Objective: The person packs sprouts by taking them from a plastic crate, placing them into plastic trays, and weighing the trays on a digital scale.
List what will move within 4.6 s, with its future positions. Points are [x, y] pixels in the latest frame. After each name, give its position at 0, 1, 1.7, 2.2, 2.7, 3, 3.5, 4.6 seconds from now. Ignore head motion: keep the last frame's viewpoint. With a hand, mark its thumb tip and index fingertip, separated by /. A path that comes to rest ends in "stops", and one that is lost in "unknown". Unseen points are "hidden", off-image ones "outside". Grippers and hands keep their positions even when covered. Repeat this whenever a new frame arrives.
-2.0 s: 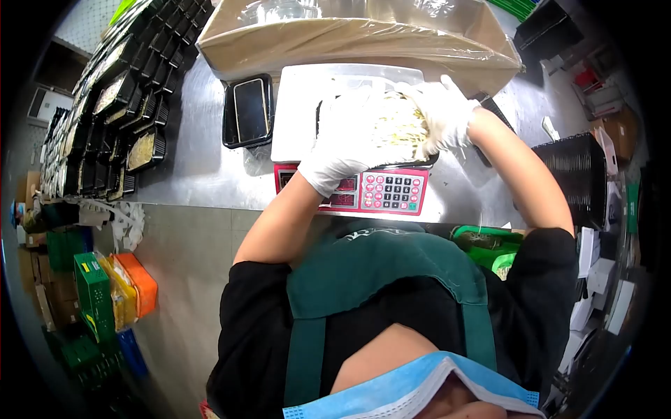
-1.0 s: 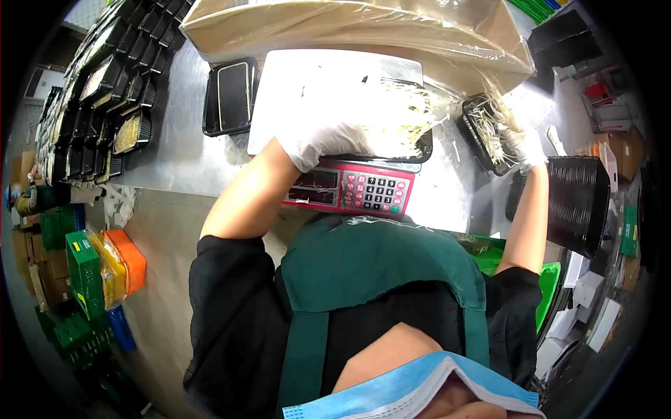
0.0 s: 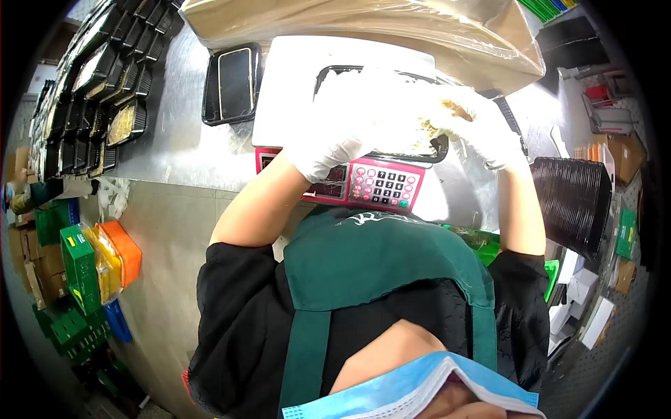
clear plastic lid: hidden hidden hidden hidden [385, 114] [378, 115] [371, 111] [383, 111]
left hand: [388, 124]/[396, 101] [319, 89]/[315, 52] [405, 142]/[393, 87] [409, 143]/[396, 71] [328, 73]/[332, 57] [330, 75]/[332, 56] [338, 76]/[338, 59] [399, 141]/[404, 141]
right hand: [435, 122]/[431, 91] [494, 114]/[493, 88] outside outside [450, 81]/[446, 68] [430, 84]/[420, 78] [407, 93]/[406, 64] [514, 162]/[517, 160]

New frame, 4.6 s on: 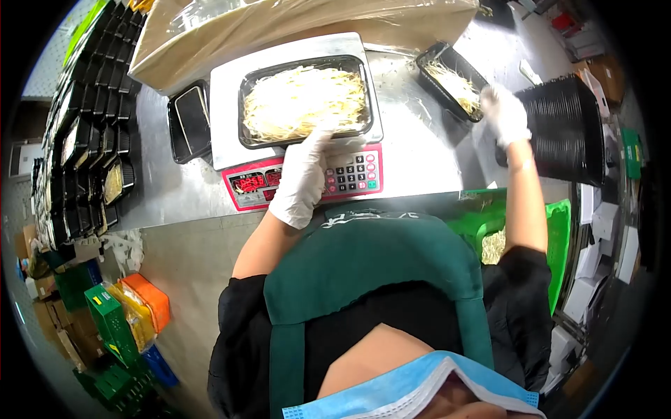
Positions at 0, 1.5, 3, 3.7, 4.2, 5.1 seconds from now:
black plastic tray filled with sprouts: [305, 103] [102, 185] hidden hidden hidden hidden
clear plastic lid: [305, 102] [101, 184] hidden hidden hidden hidden
handful of sprouts: hidden hidden [513, 281] [529, 318] [499, 318] [489, 312]
left hand: [326, 124]/[339, 122] [115, 182]/[118, 186] [505, 254]/[505, 247] [505, 263]/[505, 259] [484, 311]/[498, 307] [476, 302]/[490, 306]
right hand: [478, 106]/[482, 103] [480, 183]/[484, 173] [497, 283]/[520, 273] [523, 322]/[536, 311] [495, 317]/[498, 312] [482, 307]/[486, 306]

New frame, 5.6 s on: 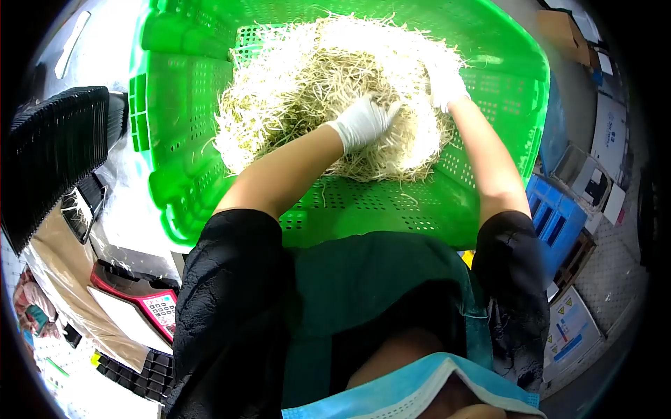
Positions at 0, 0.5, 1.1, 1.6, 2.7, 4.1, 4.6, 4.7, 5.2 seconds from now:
handful of sprouts: [432, 71] [382, 54] [428, 87] [387, 45] outside hidden hidden hidden hidden
handful of sprouts: hidden hidden hidden hidden hidden hidden [455, 85] [461, 78] [463, 100]
left hand: [378, 120]/[399, 103] [374, 119]/[392, 98] [359, 114]/[363, 94] [359, 130]/[375, 99] [163, 78]/[143, 81] [330, 93]/[327, 32] [363, 137]/[383, 115] [363, 135]/[386, 115] [360, 140]/[382, 120]
right hand: [427, 80]/[418, 47] [369, 56]/[385, 24] [423, 92]/[425, 56] [373, 47]/[382, 29] unknown

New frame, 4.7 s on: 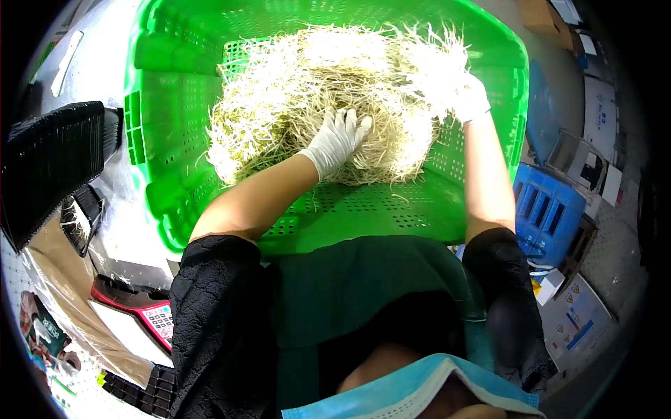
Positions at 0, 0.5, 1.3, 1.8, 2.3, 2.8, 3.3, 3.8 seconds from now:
handful of sprouts: [438, 71] [440, 91] [416, 72] outside hidden hidden hidden hidden
left hand: [348, 137]/[369, 115] [346, 142]/[366, 121] [352, 151]/[367, 134] [157, 85]/[139, 80] [147, 126]/[140, 130] [198, 80]/[162, 65] [343, 140]/[346, 118] [362, 101]/[365, 115]
right hand: [447, 68]/[434, 60] [450, 79]/[428, 63] [407, 60]/[394, 52] outside [255, 1]/outside [403, 124]/[414, 102] [412, 124]/[421, 79] [412, 126]/[402, 104]

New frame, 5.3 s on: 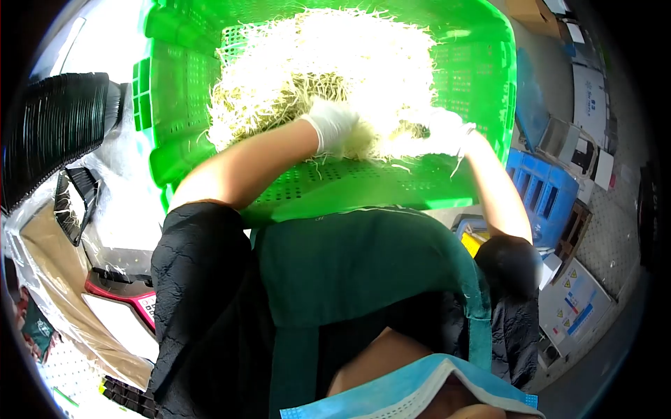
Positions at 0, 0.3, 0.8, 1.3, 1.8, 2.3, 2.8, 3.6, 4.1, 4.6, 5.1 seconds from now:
large bundle of sprouts: hidden hidden hidden hidden [367, 23] [439, 32] [368, 90] [380, 79] [354, 69] [374, 71] [364, 73]
left hand: [342, 160]/[344, 123] [333, 141]/[356, 94] [350, 114]/[382, 102] [349, 106]/[362, 84] [346, 107]/[346, 103] [345, 104]/[357, 84] [347, 105]/[362, 72] [351, 81]/[348, 60] [326, 53]/[325, 40] [340, 93]/[368, 72] [375, 95]/[340, 51]
right hand: [408, 149]/[400, 108] [391, 44]/[401, 28] [382, 59]/[382, 35] [368, 51]/[366, 29] [368, 21]/[367, 3] [439, 40]/[441, 25] [345, 119]/[348, 97] [383, 63]/[378, 54] [393, 70]/[397, 53] [370, 61]/[376, 38] [359, 107]/[364, 76]

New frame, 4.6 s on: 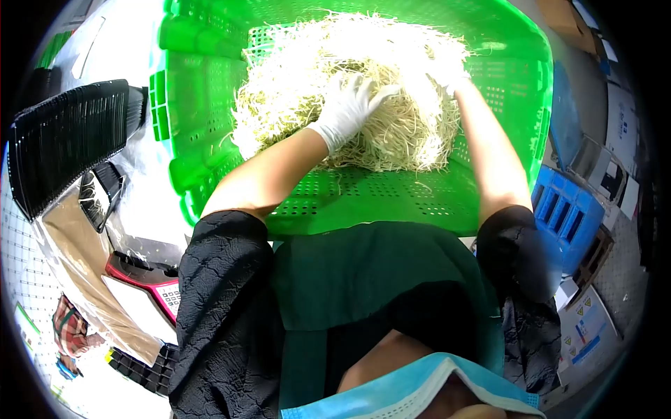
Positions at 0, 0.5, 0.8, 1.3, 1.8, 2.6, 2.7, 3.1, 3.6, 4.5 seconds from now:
black plastic tray: hidden hidden hidden hidden hidden hidden hidden [23, 170] [80, 225] [162, 313]
large bundle of sprouts: [404, 84] [393, 84] [399, 81] [400, 77] [406, 77] [391, 89] [388, 90] [437, 89] [422, 91] [159, 330]
left hand: [366, 105]/[396, 85] [403, 109]/[369, 59] [379, 102]/[377, 50] [386, 81]/[386, 55] [376, 111]/[401, 88] [99, 97]/[76, 41] unknown
right hand: [400, 72]/[408, 47] [385, 121]/[394, 87] [396, 107]/[401, 76] [418, 89]/[417, 68] [415, 80]/[406, 48] [378, 113]/[398, 73] [377, 114]/[396, 74] [425, 88]/[420, 59] [413, 103]/[404, 70] [182, 343]/[134, 318]

